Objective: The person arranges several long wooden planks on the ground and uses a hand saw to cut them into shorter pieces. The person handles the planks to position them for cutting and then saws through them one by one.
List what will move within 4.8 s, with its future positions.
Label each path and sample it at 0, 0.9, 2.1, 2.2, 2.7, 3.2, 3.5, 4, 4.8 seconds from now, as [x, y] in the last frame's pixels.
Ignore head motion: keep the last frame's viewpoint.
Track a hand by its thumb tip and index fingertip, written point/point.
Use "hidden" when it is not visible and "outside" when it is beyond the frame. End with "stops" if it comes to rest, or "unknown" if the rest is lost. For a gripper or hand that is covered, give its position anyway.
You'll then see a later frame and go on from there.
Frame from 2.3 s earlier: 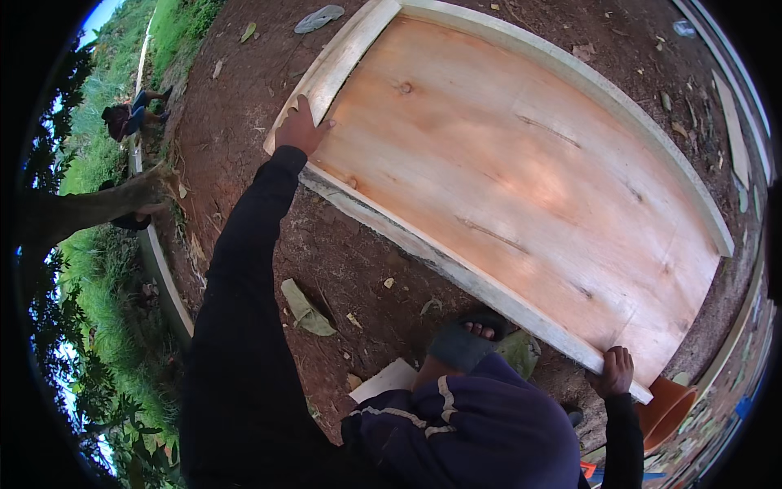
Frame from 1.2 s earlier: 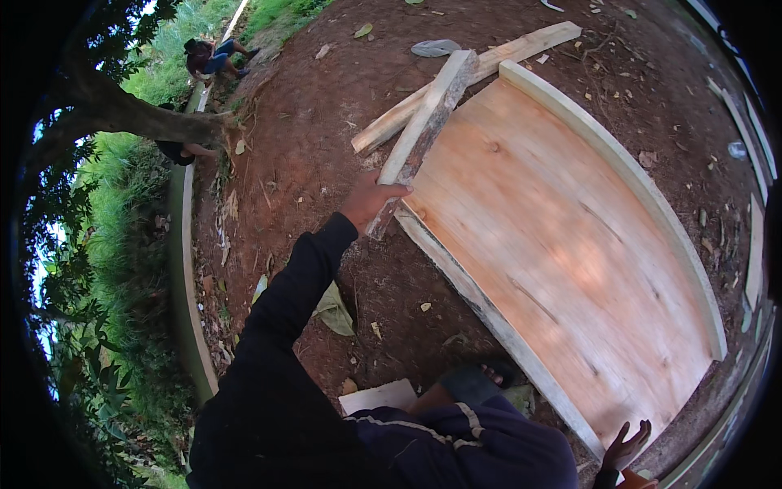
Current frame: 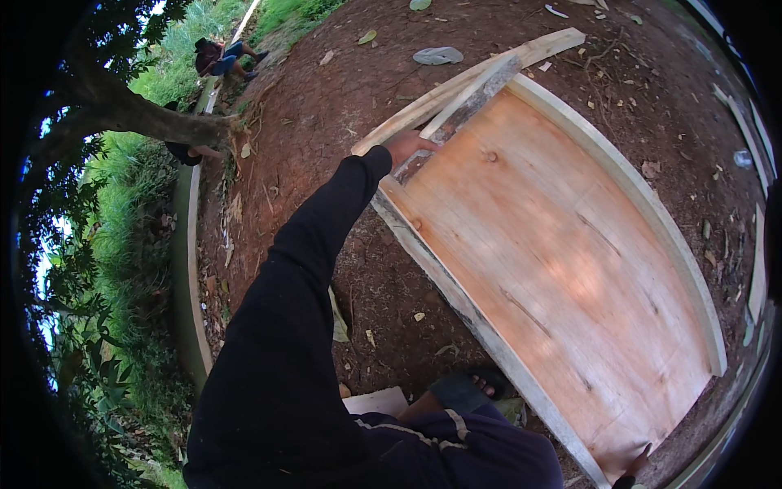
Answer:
short wooden plank with bark edge: [462, 112] [452, 94] [434, 66] [441, 65] [474, 80] [593, 277] [606, 364] [636, 427] [648, 428]
plywood panel with side rails: [562, 267] [562, 262] [553, 247] [545, 237] [565, 269] [592, 330] [583, 468] stops
left hand: [441, 148]/[428, 138] [435, 138]/[435, 133] [422, 104]/[420, 105] [417, 105]/[411, 104] [459, 110]/[453, 104] [554, 302]/[545, 297] [574, 370]/[562, 376] [580, 427]/[585, 413] [578, 425]/[592, 413]
right hand: [646, 445]/[652, 449] [656, 449]/[658, 446] [635, 444]/[639, 440] [639, 436]/[636, 432] [624, 421]/[618, 427] [580, 401]/[580, 398] [567, 431]/[571, 426] outside outside

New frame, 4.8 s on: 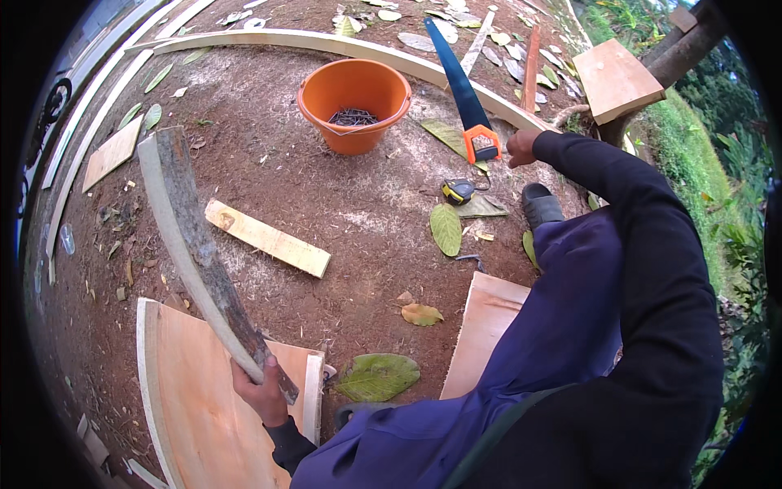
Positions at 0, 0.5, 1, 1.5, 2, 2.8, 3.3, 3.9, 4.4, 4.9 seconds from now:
short wooden plank with bark edge: [202, 257] [363, 257] [383, 237] [392, 236] [374, 255] [345, 310] [323, 256] [289, 301] [475, 150] [475, 153]
hand saw with orange handle: [464, 98] [470, 94] [518, 80] [522, 92] stops
long wooden plank with bark edge: [477, 44] [477, 44] [477, 44] [477, 44] [482, 56] [491, 93] [458, 95] [484, 75] [511, 75] [511, 75]
left hand: [269, 357]/[253, 348] [361, 339]/[330, 331] [393, 299]/[352, 290] [373, 296]/[351, 273] [374, 318]/[342, 301] [356, 339]/[332, 329] [308, 326]/[278, 332] outside [461, 191]/[421, 190] [451, 201]/[421, 195]
right hand: [513, 169]/[515, 155] [462, 120]/[459, 126] [518, 76]/[511, 81] [517, 72]/[527, 62] [461, 78]/[449, 61] [472, 147]/[457, 131] [433, 150]/[421, 137] [451, 89]/[444, 82] [493, 152]/[474, 114] [493, 147]/[483, 120]

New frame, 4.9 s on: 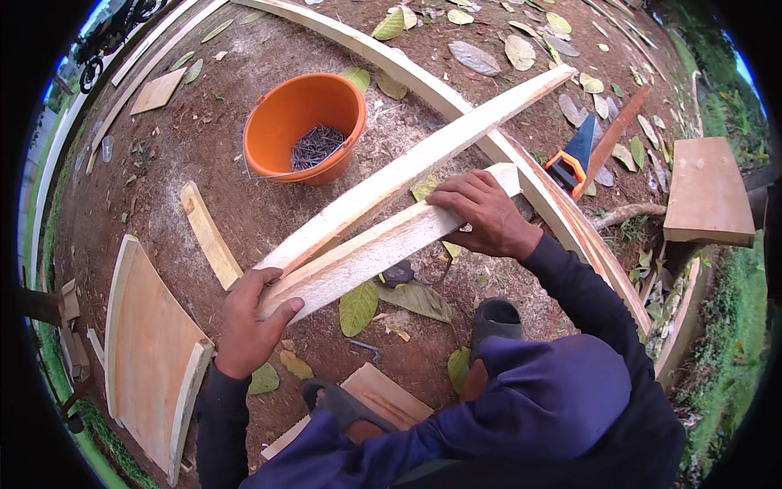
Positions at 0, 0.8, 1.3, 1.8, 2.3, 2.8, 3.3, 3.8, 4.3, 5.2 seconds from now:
short wooden plank with bark edge: [385, 247] [354, 232] [382, 235] [380, 227] stops
long wooden plank with bark edge: [422, 159] [422, 159] [461, 174] [468, 185] [477, 199] [493, 206] [492, 210] [498, 213] [518, 170] [515, 92]
left hand: [298, 301]/[278, 278] [304, 304]/[283, 284] [356, 321]/[340, 304] stops
right hand: [445, 237]/[430, 200] [396, 187]/[392, 153] [428, 206]/[429, 201] [481, 193]/[448, 196] [496, 196]/[466, 205] [519, 202]/[469, 201] [521, 202]/[476, 205] [506, 202]/[488, 205] [520, 152]/[484, 144] [544, 150]/[531, 146]

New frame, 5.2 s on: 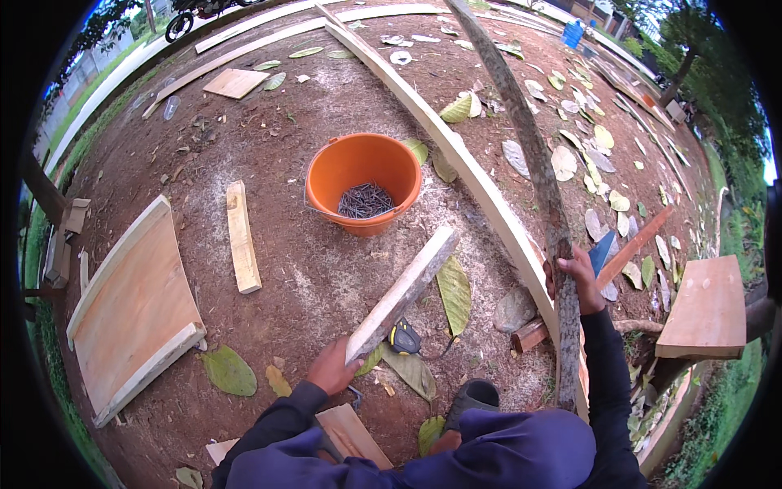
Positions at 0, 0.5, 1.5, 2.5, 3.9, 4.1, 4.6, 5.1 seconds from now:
short wooden plank with bark edge: [403, 291] [404, 294] [403, 292] [435, 243] [566, 323] [556, 323] [555, 327] [574, 317]
long wooden plank with bark edge: [550, 208] [489, 201] [482, 206] [515, 244] [527, 258] [532, 261] [534, 272] [517, 194]
left hand: [359, 361]/[347, 339] [366, 367]/[353, 345] [366, 367]/[347, 345] [381, 369]/[361, 343] [497, 273]/[523, 264] [496, 267]/[522, 262] [496, 263]/[525, 257] [507, 256]/[532, 240]
right hand: [561, 259]/[551, 254] [523, 293]/[516, 284] [519, 302]/[530, 279] [527, 289]/[541, 267] [594, 375]/[618, 369] [593, 370]/[609, 365] [584, 380]/[600, 366] [614, 361]/[598, 378]

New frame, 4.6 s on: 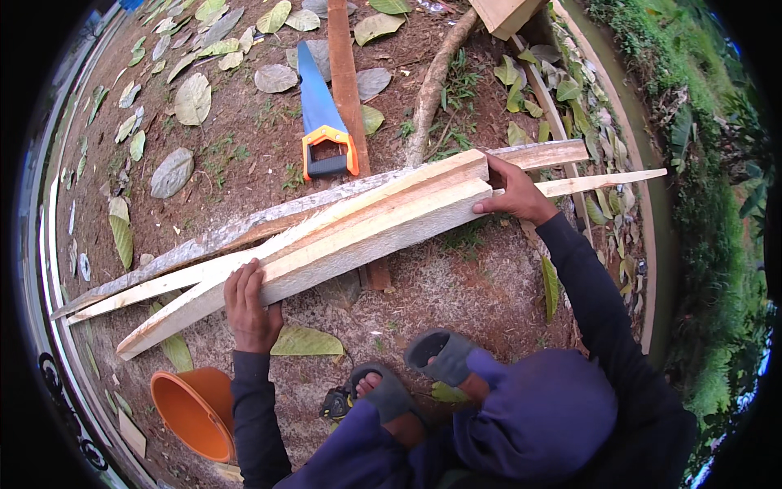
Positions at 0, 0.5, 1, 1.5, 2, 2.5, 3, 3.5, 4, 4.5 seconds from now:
short wooden plank with bark edge: [373, 238] [367, 212] [365, 191] [347, 217] [384, 260] [394, 267] stops
long wooden plank with bark edge: [287, 242] [173, 319] [315, 249] [334, 272] [303, 303] [224, 319] stops
left hand: [268, 297]/[260, 271] [258, 288]/[241, 251] [244, 283]/[230, 246] [274, 317]/[245, 270] [284, 316]/[264, 280] [285, 321]/[275, 284] [277, 324]/[272, 287] stops
right hand: [474, 207]/[470, 154] [474, 166]/[486, 179] [480, 180]/[470, 152] [487, 225]/[480, 224] [485, 245]/[477, 236] [482, 249]/[476, 234] [476, 255]/[471, 243] [479, 255]/[471, 247] [477, 253]/[472, 246] [478, 252]/[475, 241]

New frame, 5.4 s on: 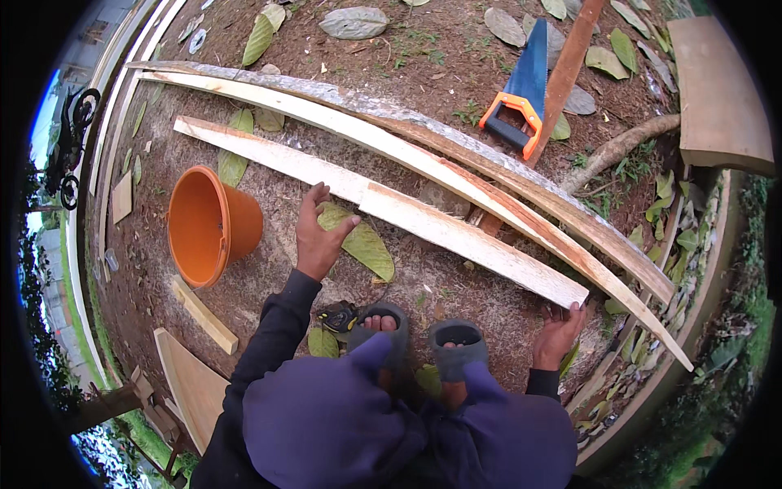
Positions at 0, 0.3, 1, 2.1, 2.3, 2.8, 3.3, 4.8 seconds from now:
short wooden plank with bark edge: [470, 244] [484, 241] [511, 249] [514, 249] [515, 249] [514, 248] [513, 247] [477, 231]
long wooden plank with bark edge: [336, 180] [365, 179] [329, 170] [336, 170] [336, 170] [333, 169] [334, 168] [314, 162]
left hand: [354, 220]/[321, 186] [388, 223]/[378, 215] [376, 203]/[379, 180] [378, 216]/[393, 184] [379, 216]/[393, 184] [376, 198]/[385, 184] [379, 193]/[384, 183] [383, 192]/[375, 177]
right hand: [576, 305]/[578, 291] [594, 307]/[587, 294] [599, 309]/[594, 296] [599, 311]/[594, 296] [599, 310]/[594, 296] [599, 310]/[594, 295] [598, 309]/[592, 295] [510, 281]/[521, 238]

